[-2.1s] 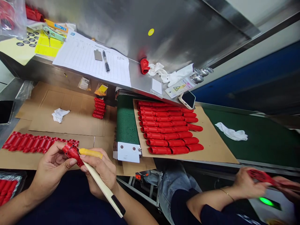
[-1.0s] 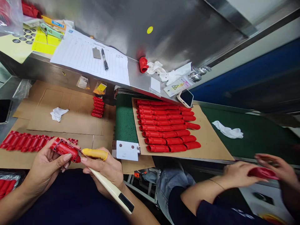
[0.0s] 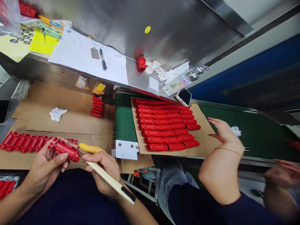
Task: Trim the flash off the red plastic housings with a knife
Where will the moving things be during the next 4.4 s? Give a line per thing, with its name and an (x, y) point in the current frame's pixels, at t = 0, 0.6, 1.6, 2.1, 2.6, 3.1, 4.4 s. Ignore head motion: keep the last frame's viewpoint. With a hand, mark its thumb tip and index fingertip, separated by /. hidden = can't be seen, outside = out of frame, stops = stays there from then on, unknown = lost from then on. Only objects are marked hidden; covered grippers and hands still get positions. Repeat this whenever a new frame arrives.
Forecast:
cream utility knife: (110, 180) (107, 151) (105, 181) (111, 182) (113, 167) (117, 169) (141, 172)
red plastic housing: (65, 150) (71, 152) (75, 156) (76, 157) (76, 163) (75, 162) hidden
left hand: (69, 152)/(65, 143) (75, 157)/(67, 139) (76, 156)/(73, 144) (75, 157)/(72, 145) (75, 160)/(75, 146) (74, 158)/(74, 144) (87, 141)/(86, 136)
right hand: (84, 167)/(81, 160) (93, 152)/(89, 151) (84, 166)/(78, 154) (88, 163)/(83, 157) (88, 157)/(83, 153) (91, 155)/(85, 152) (115, 153)/(113, 166)

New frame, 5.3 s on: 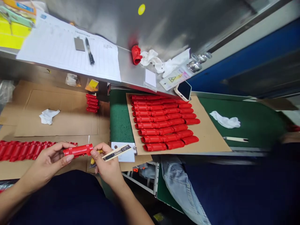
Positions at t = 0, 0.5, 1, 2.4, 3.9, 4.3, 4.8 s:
cream utility knife: (112, 155) (108, 169) (98, 198) (92, 164) (94, 209) (92, 205) (125, 193)
red plastic housing: (78, 151) (66, 162) (63, 161) (59, 165) (57, 164) (57, 167) (57, 169)
left hand: (74, 155)/(75, 149) (51, 156)/(51, 161) (62, 166)/(54, 150) (59, 164)/(62, 153) (52, 165)/(60, 154) (52, 167)/(61, 156) (50, 168)/(62, 158)
right hand: (89, 149)/(91, 153) (82, 160)/(83, 167) (75, 172)/(74, 173) (66, 166)/(73, 174) (60, 188)/(53, 183) (59, 191)/(55, 185) (89, 190)/(82, 188)

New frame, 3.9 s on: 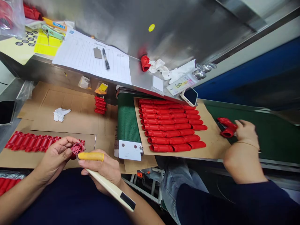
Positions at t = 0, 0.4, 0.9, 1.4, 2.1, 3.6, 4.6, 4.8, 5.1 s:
cream utility knife: (110, 188) (109, 183) (140, 171) (113, 185) (108, 197) (110, 191) (112, 193) (113, 190) (108, 193)
red plastic housing: (77, 150) (77, 152) (77, 154) (70, 149) (73, 155) (69, 149) (70, 150) (70, 150) (72, 148)
left hand: (75, 149)/(78, 143) (75, 150)/(79, 145) (73, 151)/(79, 147) (70, 143)/(69, 135) (78, 143)/(85, 140) (70, 149)/(61, 142) (71, 149)/(62, 144) (69, 149)/(60, 143) (73, 145)/(66, 141)
right hand: (81, 169)/(76, 163) (81, 170)/(78, 165) (109, 167)/(103, 166) (87, 167)/(82, 159) (77, 182)/(71, 177) (89, 168)/(86, 160) (90, 169)/(87, 163) (90, 167)/(88, 161) (88, 165)/(84, 161)

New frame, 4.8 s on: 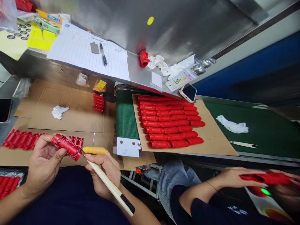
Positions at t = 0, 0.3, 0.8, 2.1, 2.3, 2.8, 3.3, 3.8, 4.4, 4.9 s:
cream utility knife: (110, 186) (105, 188) (108, 155) (105, 193) (125, 177) (111, 184) (111, 191) (106, 193) (107, 187) (106, 190)
red plastic housing: (67, 147) (69, 145) (72, 146) (74, 154) (74, 159) (65, 149) (65, 154) (66, 152) (65, 158) (66, 153)
left hand: (66, 146)/(57, 140) (70, 142)/(63, 138) (72, 148)/(64, 141) (74, 154)/(68, 148) (73, 151)/(74, 141) (72, 154)/(68, 142) (73, 159)/(67, 147) (75, 155)/(69, 156) (74, 158)/(70, 152) (75, 156)/(70, 147)
right hand: (88, 164)/(85, 158) (85, 162)/(81, 157) (98, 163)/(92, 163) (85, 166)/(81, 160) (96, 153)/(91, 151) (89, 161)/(86, 154) (87, 165)/(82, 159) (87, 165)/(80, 160) (87, 162)/(83, 155) (87, 163)/(82, 158)

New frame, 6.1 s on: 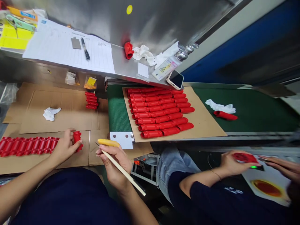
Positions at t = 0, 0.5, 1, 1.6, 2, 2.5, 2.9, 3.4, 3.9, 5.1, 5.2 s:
cream utility knife: (122, 171) (136, 170) (133, 161) (103, 148) (102, 156) (97, 170) (95, 176) (98, 176) (98, 174) (91, 178) (91, 177)
red plastic housing: (91, 107) (91, 107) (90, 116) (69, 150) (67, 147) (67, 148) (64, 142) (60, 144) (60, 145) (62, 150) (62, 150)
right hand: (100, 155)/(98, 148) (115, 152)/(113, 146) (113, 147)/(109, 148) (78, 148)/(82, 153) (78, 149)/(83, 156) (74, 158)/(77, 162) (70, 160)/(72, 160) (71, 166)/(65, 162) (72, 167)/(66, 162) (70, 161)/(64, 155) (71, 161)/(64, 154)

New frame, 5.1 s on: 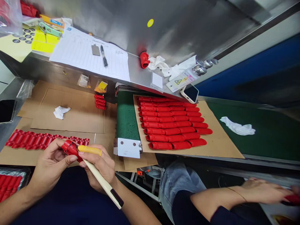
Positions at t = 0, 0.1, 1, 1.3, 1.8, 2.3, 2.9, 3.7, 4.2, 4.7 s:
cream utility knife: (102, 182) (102, 182) (114, 176) (108, 148) (110, 180) (109, 182) (105, 189) (114, 181) (106, 189) (104, 202)
red plastic housing: (73, 150) (73, 150) (77, 154) (73, 158) (66, 149) (65, 148) (68, 147) (70, 146) (73, 151) (75, 155)
left hand: (78, 154)/(71, 152) (78, 154)/(71, 152) (76, 151)/(71, 140) (67, 147)/(82, 143) (74, 151)/(74, 144) (73, 151)/(72, 145) (73, 147)/(67, 133) (68, 142)/(69, 126) (71, 144)/(75, 130) (76, 148)/(83, 140)
right hand: (82, 162)/(78, 155) (83, 162)/(78, 155) (93, 154)/(89, 150) (85, 147)/(87, 154) (90, 163)/(88, 181) (92, 163)/(87, 184) (84, 165)/(78, 161) (87, 171)/(84, 164) (76, 181)/(71, 173) (75, 177)/(68, 173)

